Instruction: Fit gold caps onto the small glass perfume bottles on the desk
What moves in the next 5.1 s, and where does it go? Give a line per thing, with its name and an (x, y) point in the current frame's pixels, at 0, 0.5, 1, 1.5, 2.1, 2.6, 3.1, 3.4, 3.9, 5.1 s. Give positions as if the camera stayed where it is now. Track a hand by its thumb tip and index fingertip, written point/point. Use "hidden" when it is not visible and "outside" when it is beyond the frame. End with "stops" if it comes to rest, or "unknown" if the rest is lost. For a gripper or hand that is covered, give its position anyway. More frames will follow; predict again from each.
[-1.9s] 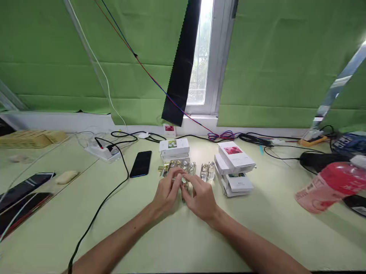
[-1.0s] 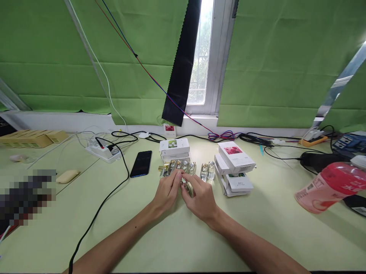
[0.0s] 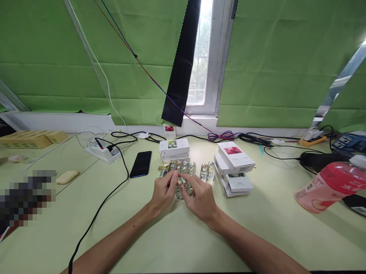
left hand: (177, 174)/(180, 181) (179, 178)/(180, 179) (181, 183)/(183, 182) (181, 187)/(186, 183) (180, 180)/(184, 177) (180, 175)/(183, 176) (180, 174)/(183, 181) (178, 172)/(181, 183) (178, 172)/(178, 183) (177, 174)/(177, 187)

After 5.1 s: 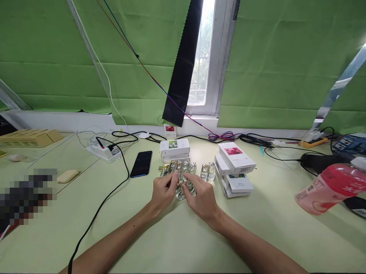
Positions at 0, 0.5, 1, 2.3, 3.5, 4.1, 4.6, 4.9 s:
left hand: (178, 174)/(177, 187) (180, 179)/(178, 191) (182, 184)/(180, 197) (181, 174)/(186, 181) (177, 172)/(179, 182) (178, 174)/(179, 185) stops

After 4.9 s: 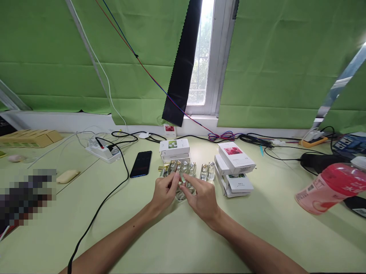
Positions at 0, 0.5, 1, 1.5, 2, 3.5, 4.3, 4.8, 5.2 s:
small glass perfume bottle: (182, 191) (182, 191) (183, 191) (186, 189) (189, 188) (193, 189) (202, 185) (209, 183) (210, 182)
left hand: (178, 175)/(179, 186) (179, 175)/(179, 186) (180, 177)/(179, 188) (182, 181)/(185, 185) (184, 182)/(186, 183) (191, 199)/(189, 200) (191, 196)/(196, 199) unknown
right hand: (182, 185)/(181, 177) (183, 184)/(181, 179) (184, 185)/(181, 178) (187, 183)/(183, 180) (190, 184)/(185, 181) (199, 183)/(188, 183) (193, 186)/(185, 188) (189, 190)/(180, 195) (189, 189)/(181, 194)

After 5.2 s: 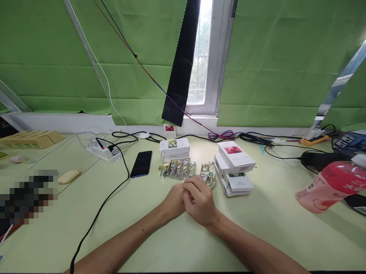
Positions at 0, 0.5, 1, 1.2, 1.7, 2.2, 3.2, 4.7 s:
small glass perfume bottle: (193, 168) (193, 168) (193, 168) (193, 168) (193, 168) (193, 168) (193, 169) (188, 179)
right hand: (189, 188)/(181, 193) (189, 186)/(182, 187) (191, 185)/(186, 186) (192, 185)/(187, 185) (193, 185)/(189, 185) (194, 186)/(190, 185) (192, 185)/(187, 169) (191, 183)/(185, 173)

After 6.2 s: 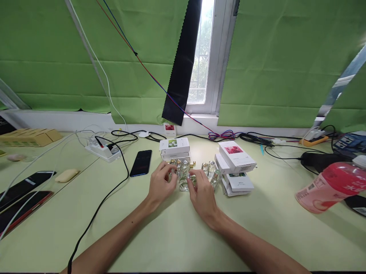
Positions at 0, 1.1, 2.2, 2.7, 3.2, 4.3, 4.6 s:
left hand: (174, 172)/(177, 171) (168, 171)/(173, 167) (162, 166)/(164, 163) (161, 165)/(165, 164) (170, 173)/(167, 175) (169, 175)/(169, 179) (169, 165)/(168, 168)

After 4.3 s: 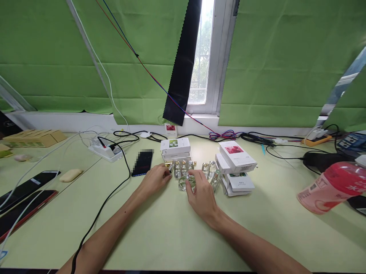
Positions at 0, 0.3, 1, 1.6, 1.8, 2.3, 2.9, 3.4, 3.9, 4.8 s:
gold bottle cap: (170, 170) (170, 168) (183, 175) (185, 176) (185, 176) (186, 178) (187, 178) (187, 178) (188, 178) hidden
left hand: (170, 175)/(170, 178) (171, 165)/(169, 168) (181, 176)/(185, 172) (181, 177)/(191, 172) (181, 178)/(191, 172) (183, 180)/(192, 172) (182, 181)/(192, 175) stops

